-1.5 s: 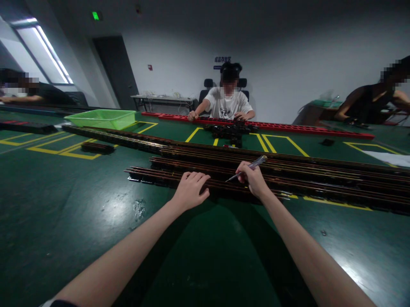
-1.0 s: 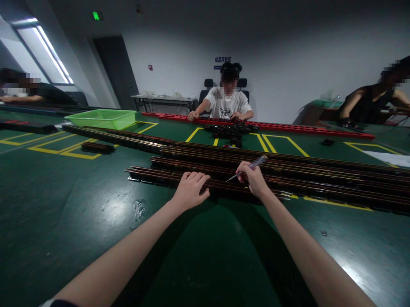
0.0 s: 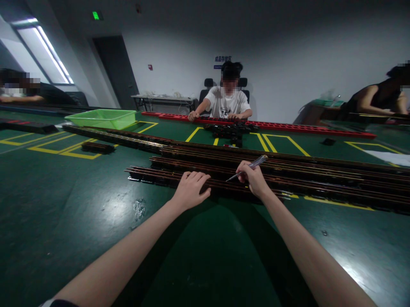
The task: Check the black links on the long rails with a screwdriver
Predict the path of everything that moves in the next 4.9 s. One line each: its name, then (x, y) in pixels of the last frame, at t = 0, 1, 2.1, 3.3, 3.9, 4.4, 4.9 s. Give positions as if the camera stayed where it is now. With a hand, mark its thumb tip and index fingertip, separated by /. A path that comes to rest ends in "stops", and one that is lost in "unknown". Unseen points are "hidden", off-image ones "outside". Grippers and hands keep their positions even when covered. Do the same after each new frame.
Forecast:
long copper rail with black links: (203, 182) (203, 182) (203, 182) (203, 182) (203, 182) (199, 182) (194, 182)
left hand: (210, 187)/(210, 178) (210, 187)/(210, 178) (210, 187)/(210, 178) (210, 187)/(210, 178) (213, 188)/(209, 179) (209, 186)/(206, 179) (202, 183)/(206, 176)

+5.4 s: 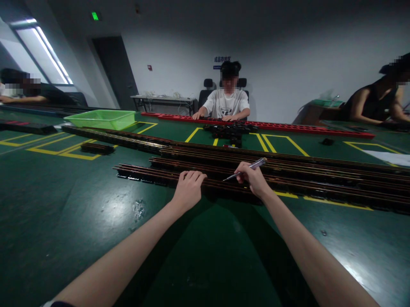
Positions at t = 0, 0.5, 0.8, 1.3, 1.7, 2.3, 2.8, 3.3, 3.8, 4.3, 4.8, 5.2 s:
left hand: (196, 184)/(207, 178) (196, 184)/(207, 178) (196, 183)/(207, 178) (195, 184)/(208, 178) (202, 187)/(209, 178) (209, 188)/(208, 179) stops

